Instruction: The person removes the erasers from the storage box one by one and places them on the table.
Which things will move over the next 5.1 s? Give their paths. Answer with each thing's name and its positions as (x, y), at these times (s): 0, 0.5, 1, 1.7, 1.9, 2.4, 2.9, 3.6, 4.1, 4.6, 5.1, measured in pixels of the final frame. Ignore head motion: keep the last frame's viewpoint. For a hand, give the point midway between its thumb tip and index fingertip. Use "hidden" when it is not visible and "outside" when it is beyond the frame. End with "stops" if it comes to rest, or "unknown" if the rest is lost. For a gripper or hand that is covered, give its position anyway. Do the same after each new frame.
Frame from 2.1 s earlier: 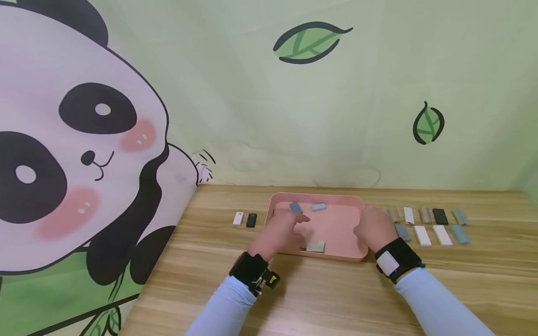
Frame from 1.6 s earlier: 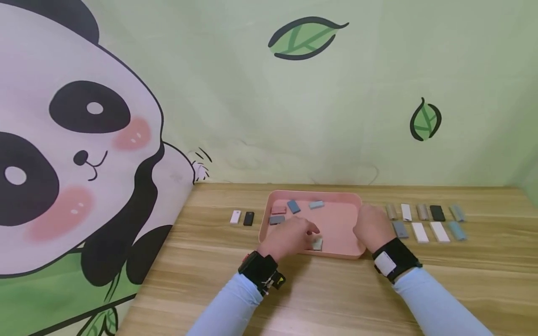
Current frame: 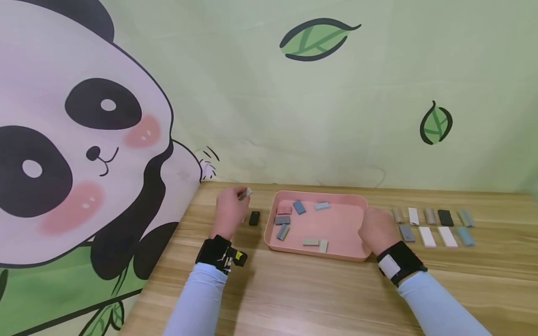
pale green eraser: (246, 193) (229, 209) (231, 212) stops
pale green eraser: (311, 242) (311, 242) (311, 242) (311, 242) (311, 242) (311, 242) (311, 242) (315, 241) (292, 217) (238, 195) (219, 208)
left hand: (249, 192) (229, 208) (231, 209) (246, 189) (266, 190) (304, 217) (312, 233) (311, 237) (295, 216) (241, 192) (221, 203)

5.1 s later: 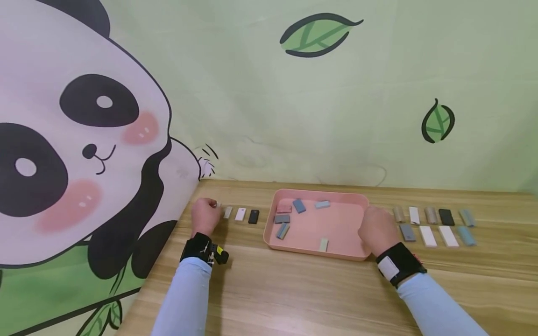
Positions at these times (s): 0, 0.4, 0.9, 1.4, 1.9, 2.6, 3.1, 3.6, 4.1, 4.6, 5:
pale green eraser: (324, 245) (324, 245) (324, 245) (324, 245) hidden hidden (311, 227) (264, 213) (224, 207) (208, 206) (210, 207)
left hand: (221, 202) (222, 207) (226, 200) (287, 205) (315, 228) (317, 236) (304, 224) (263, 211) (224, 204) (210, 203) (213, 205)

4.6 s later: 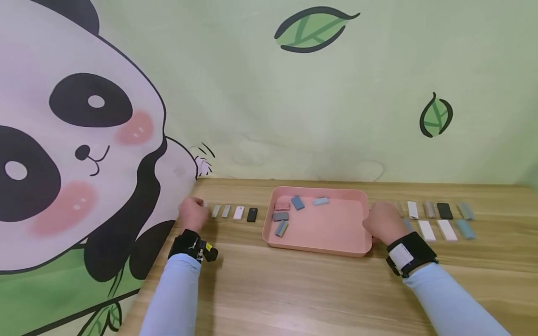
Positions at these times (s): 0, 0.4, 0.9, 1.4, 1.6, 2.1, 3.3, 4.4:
light blue eraser: (321, 201) (321, 201) (321, 201) (321, 201) (321, 201) (326, 201) (307, 201) (249, 229)
left hand: (208, 203) (211, 204) (223, 186) (293, 178) (310, 187) (318, 199) (303, 199) (246, 230)

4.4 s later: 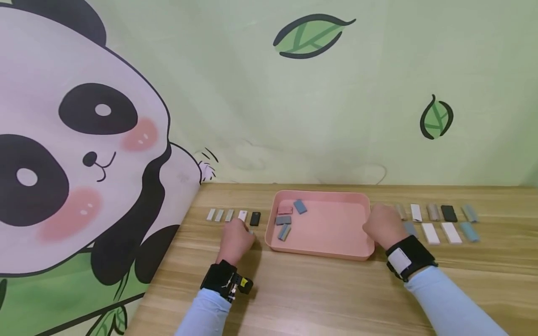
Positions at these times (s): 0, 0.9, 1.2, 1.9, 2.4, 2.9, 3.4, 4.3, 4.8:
wide blue eraser: (300, 206) (300, 206) (300, 206) (311, 209) (318, 211) (311, 215) (261, 201) (238, 231) (239, 232)
left hand: (248, 233) (275, 200) (290, 199) (297, 201) (309, 208) (302, 216) (261, 200) (236, 230) (235, 228)

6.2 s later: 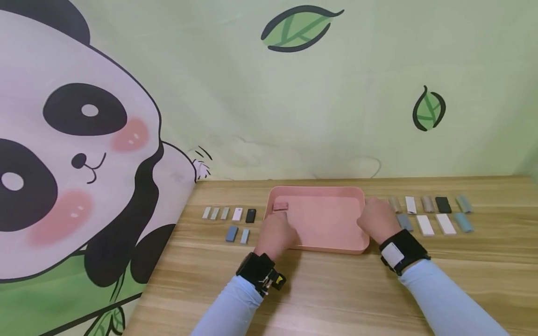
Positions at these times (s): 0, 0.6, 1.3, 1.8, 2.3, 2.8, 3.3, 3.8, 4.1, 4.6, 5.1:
narrow gray-blue eraser: hidden hidden (281, 222) (239, 208) (218, 221) (224, 228) (223, 230) stops
left hand: (284, 225) (282, 221) (276, 223) (242, 207) (219, 220) (223, 223) (224, 225) (235, 197) (265, 188) (288, 196) (283, 203)

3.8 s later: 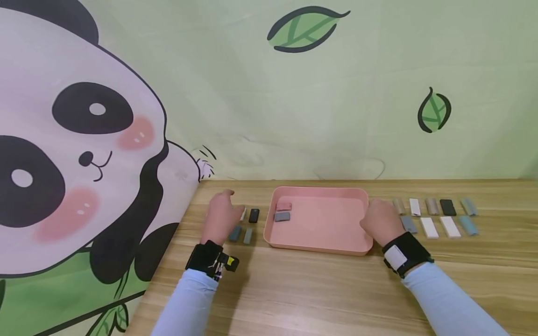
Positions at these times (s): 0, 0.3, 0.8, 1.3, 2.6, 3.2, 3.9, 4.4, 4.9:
pink eraser: (283, 206) (283, 206) hidden hidden (277, 197) (223, 200) (215, 226) stops
left hand: (239, 196) (268, 188) (291, 196) (287, 203) (278, 199) (228, 198) (216, 221) (218, 221) (219, 210)

